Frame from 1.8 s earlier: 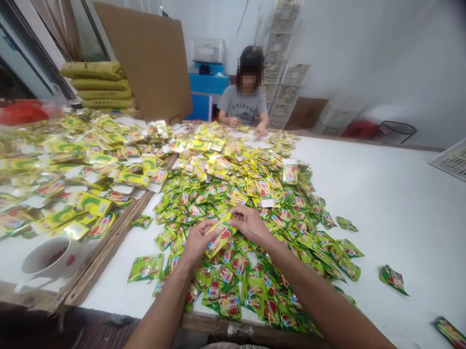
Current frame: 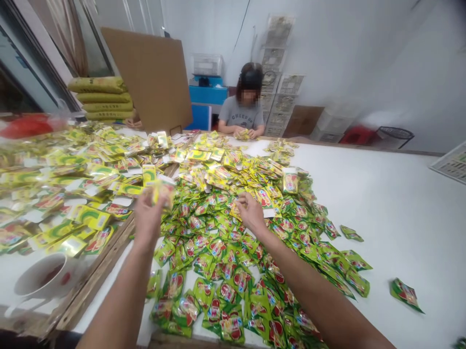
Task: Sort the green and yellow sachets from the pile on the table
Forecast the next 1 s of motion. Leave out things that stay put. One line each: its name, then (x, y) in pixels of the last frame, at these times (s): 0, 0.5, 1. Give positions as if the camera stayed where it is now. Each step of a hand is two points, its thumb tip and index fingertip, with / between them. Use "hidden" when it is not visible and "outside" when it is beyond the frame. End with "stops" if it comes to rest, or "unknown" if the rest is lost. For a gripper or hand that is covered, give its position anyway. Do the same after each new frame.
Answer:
yellow sachet pack: (237, 208) (246, 229) (251, 238)
left hand: (174, 198)/(163, 193) (236, 226)/(233, 228) unknown
right hand: (234, 205)/(234, 198) (240, 231)/(241, 227) (253, 231)/(258, 232)

